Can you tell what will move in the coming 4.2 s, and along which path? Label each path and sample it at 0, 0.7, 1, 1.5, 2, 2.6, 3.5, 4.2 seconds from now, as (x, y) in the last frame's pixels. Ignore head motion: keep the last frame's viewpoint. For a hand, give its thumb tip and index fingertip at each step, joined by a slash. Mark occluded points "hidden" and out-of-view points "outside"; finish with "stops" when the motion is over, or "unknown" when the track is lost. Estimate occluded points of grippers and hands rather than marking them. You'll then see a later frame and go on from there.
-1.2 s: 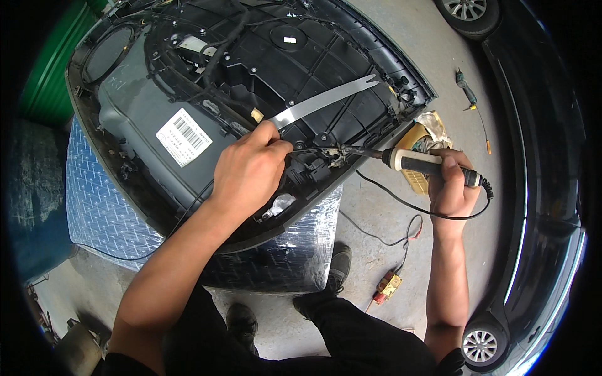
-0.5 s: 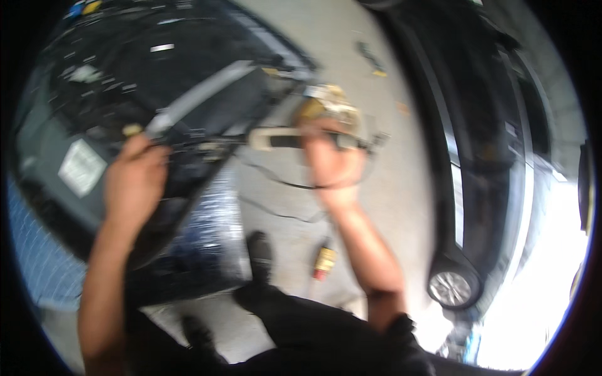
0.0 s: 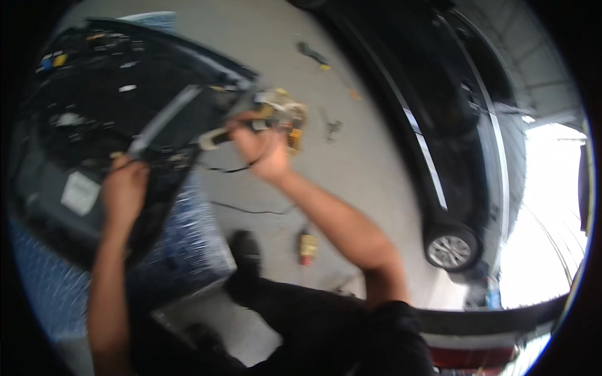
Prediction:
white and black corded soldering iron: (226, 134) (224, 96) (239, 102) (225, 116) (220, 119) (223, 118) (218, 121) (217, 122)
left hand: (142, 170)/(142, 168) (133, 178)/(132, 172) (132, 179)/(131, 174) (136, 180)/(135, 173) stops
right hand: (230, 134)/(231, 133) (238, 82)/(228, 84) (256, 91)/(244, 95) (242, 104)/(230, 107) (238, 104)/(226, 108) (242, 105)/(229, 109) (234, 109)/(224, 112) (233, 110)/(222, 112)

